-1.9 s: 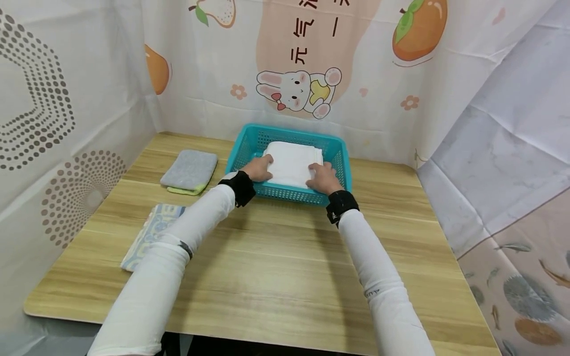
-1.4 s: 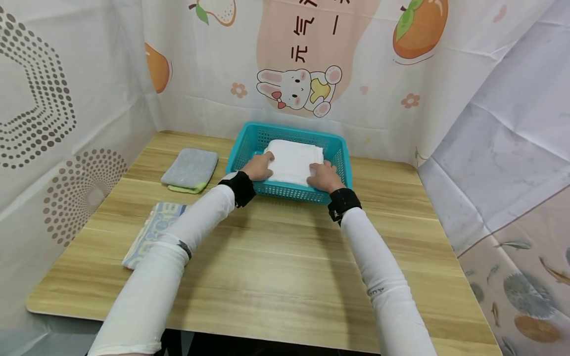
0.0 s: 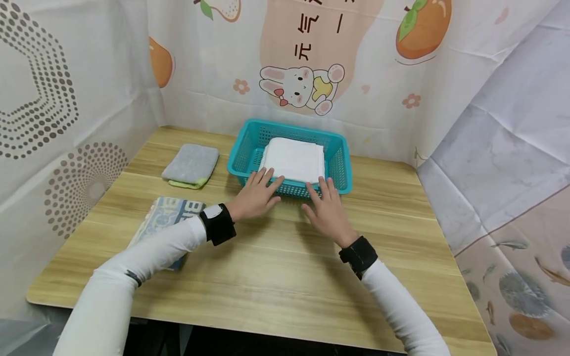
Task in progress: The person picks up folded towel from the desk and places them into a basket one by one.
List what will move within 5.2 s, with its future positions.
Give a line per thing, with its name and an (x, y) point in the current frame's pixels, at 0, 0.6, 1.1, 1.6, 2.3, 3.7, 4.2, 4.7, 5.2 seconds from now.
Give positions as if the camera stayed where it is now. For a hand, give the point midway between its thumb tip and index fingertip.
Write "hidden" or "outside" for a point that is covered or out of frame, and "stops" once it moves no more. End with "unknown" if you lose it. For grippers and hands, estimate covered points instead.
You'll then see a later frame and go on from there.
left hand: (286, 188) (280, 203) (272, 214) (248, 207) (216, 200) (184, 224) stops
right hand: (311, 195) (307, 214) (305, 220) (303, 224) stops

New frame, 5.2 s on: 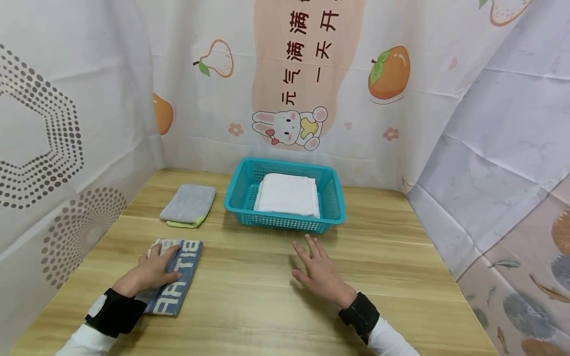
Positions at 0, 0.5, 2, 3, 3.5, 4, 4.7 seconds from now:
folded blue towel with lettering: (173, 276) (173, 276) (173, 276) (173, 276) (173, 276) (173, 276) (186, 277)
left hand: (182, 262) (182, 263) (186, 264) (193, 266) stops

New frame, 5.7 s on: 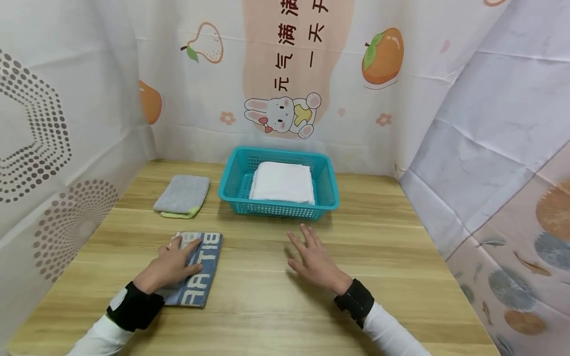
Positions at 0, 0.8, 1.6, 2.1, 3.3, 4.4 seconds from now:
folded blue towel with lettering: (190, 268) (201, 269) (215, 269) (222, 269) (239, 268) (251, 270)
left hand: (203, 256) (212, 256) (225, 255) (232, 256) (248, 255) (253, 252)

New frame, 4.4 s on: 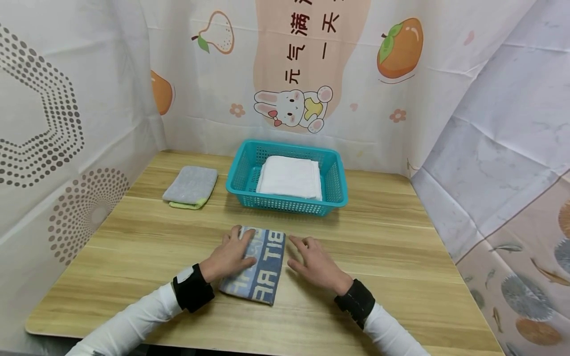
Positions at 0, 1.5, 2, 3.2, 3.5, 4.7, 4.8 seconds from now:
folded blue towel with lettering: (256, 264) (259, 266) (261, 268) (268, 250) (273, 232) (291, 169) (290, 169)
left hand: (259, 246) (253, 247) (258, 250) (266, 240) (271, 221) (285, 158) (284, 159)
right hand: (294, 251) (280, 258) (278, 258) (287, 243) (292, 224) (309, 164) (308, 165)

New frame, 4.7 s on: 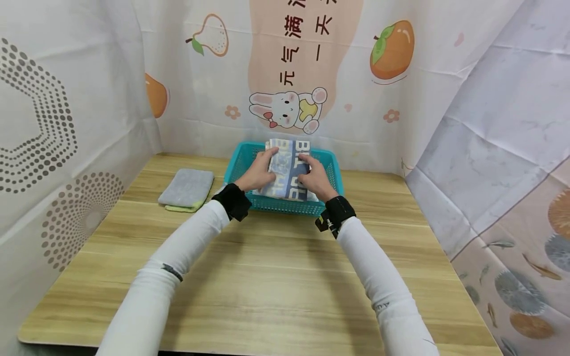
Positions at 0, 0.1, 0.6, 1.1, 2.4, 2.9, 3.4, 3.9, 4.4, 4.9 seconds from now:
left hand: (280, 159) (280, 160) (279, 169) (285, 168) (283, 184) (281, 184) (283, 187) (286, 215) (281, 240) (253, 232)
right hand: (305, 165) (304, 166) (300, 175) (302, 175) (300, 185) (301, 184) (301, 189) (296, 210) (293, 232) (291, 238)

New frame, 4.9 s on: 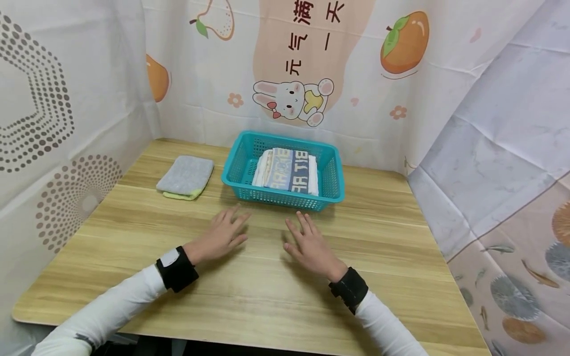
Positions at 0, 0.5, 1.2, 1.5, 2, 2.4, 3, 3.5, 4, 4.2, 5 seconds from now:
folded gray and green towel: (185, 176) (185, 176) (185, 176) (190, 177) (190, 178) (189, 179) (186, 189) (185, 196) (183, 205) (184, 209) (188, 219)
left hand: (252, 225) (211, 189) (177, 163) (176, 166) (175, 178) (173, 181) (169, 192) (168, 199) (166, 207) (167, 212) (171, 221)

